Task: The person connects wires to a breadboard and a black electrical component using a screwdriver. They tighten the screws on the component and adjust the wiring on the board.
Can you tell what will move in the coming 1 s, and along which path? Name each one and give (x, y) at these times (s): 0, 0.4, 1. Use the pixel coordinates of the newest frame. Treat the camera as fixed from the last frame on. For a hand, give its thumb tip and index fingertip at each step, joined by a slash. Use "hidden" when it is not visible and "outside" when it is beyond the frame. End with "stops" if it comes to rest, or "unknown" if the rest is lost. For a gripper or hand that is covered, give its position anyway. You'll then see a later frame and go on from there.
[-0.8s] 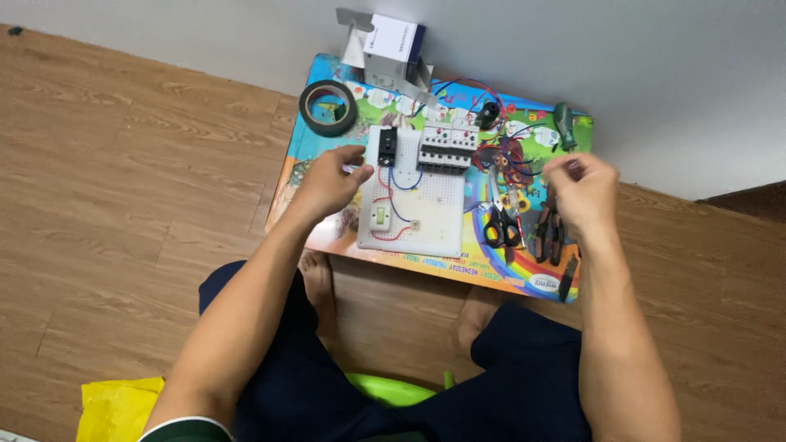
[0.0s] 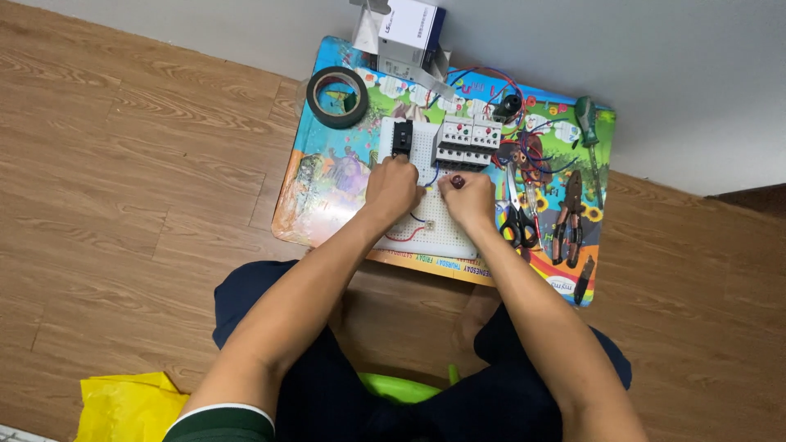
red-handled screwdriver: (457, 182) (445, 179) (510, 170)
left hand: (418, 189)/(409, 184) (425, 184)/(415, 185) (430, 174)/(426, 177)
right hand: (440, 184)/(440, 183) (433, 182)/(429, 181) (494, 177)/(487, 180)

